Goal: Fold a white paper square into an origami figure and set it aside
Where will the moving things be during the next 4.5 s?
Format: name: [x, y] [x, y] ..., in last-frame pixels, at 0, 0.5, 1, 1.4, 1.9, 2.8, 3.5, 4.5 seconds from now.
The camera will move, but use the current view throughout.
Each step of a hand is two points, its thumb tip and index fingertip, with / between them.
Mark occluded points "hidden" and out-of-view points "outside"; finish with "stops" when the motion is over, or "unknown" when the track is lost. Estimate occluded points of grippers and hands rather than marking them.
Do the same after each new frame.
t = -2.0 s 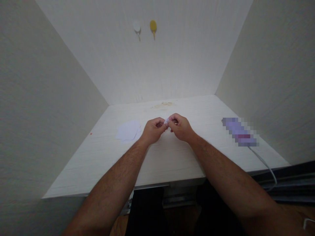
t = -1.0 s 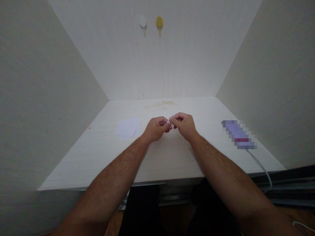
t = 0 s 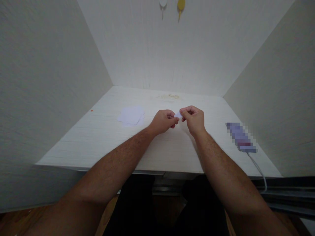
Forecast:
folded white origami paper: [178, 115] [179, 113] [180, 114] [178, 111] [177, 114] [172, 113] [173, 114] [174, 115]
left hand: [179, 119]/[176, 121] [180, 117]/[176, 119] [180, 114]/[176, 118] [176, 113]/[174, 116] [177, 113]/[174, 114] [171, 114]/[169, 113] [173, 114]/[170, 116] [175, 114]/[171, 115]
right hand: [180, 110]/[180, 112] [178, 112]/[182, 116] [178, 111]/[182, 115] [182, 108]/[181, 110] [178, 114]/[177, 110] [174, 115]/[176, 114] [174, 116]/[176, 114] [176, 114]/[176, 110]

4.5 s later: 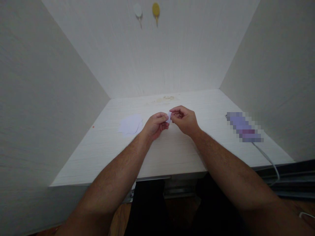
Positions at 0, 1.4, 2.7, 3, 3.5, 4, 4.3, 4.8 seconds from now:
right hand: [171, 116]/[170, 112] [172, 116]/[171, 119] stops

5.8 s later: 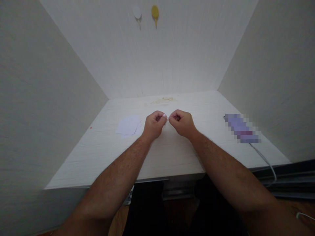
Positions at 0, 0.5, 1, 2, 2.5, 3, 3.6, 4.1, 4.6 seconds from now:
right hand: [170, 118]/[171, 120] [170, 117]/[171, 118] [170, 117]/[171, 119] [168, 117]/[170, 119] [170, 118]/[171, 121] [169, 118]/[171, 121] [171, 118]/[170, 117] [171, 115]/[172, 118] [172, 113]/[173, 114]

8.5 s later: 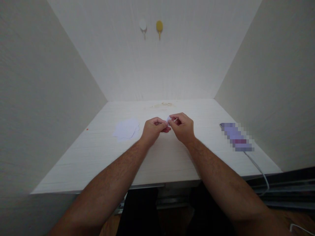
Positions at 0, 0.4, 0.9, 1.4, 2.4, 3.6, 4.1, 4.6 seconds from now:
folded white origami paper: [168, 120] [167, 121] [168, 121] [169, 122] [167, 127] [162, 135] [164, 136] [164, 138]
left hand: [170, 123]/[166, 125] [170, 124]/[166, 124] [170, 124]/[166, 124] [170, 125]/[168, 125] [168, 129]/[166, 128] [162, 136]/[161, 136] [163, 136]/[162, 138] [166, 138]/[162, 138]
right hand: [171, 120]/[170, 118] [168, 121]/[170, 118] [168, 121]/[170, 118] [171, 122]/[170, 117] [167, 126]/[168, 125] [166, 136]/[169, 137] [164, 136]/[166, 140] [164, 140]/[166, 143]

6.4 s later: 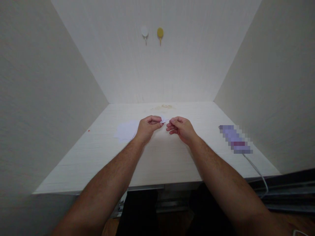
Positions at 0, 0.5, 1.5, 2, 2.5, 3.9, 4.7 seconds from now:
folded white origami paper: [164, 121] [165, 120] [166, 121] [165, 121] [164, 122] [167, 129] [167, 127]
left hand: [163, 125]/[160, 121] [164, 125]/[160, 121] [167, 127]/[164, 126] stops
right hand: [170, 119]/[171, 123] [169, 122]/[170, 124] [166, 125]/[168, 128] [165, 125]/[167, 127] [164, 126]/[166, 127] [168, 125]/[170, 126] [169, 124]/[170, 125]

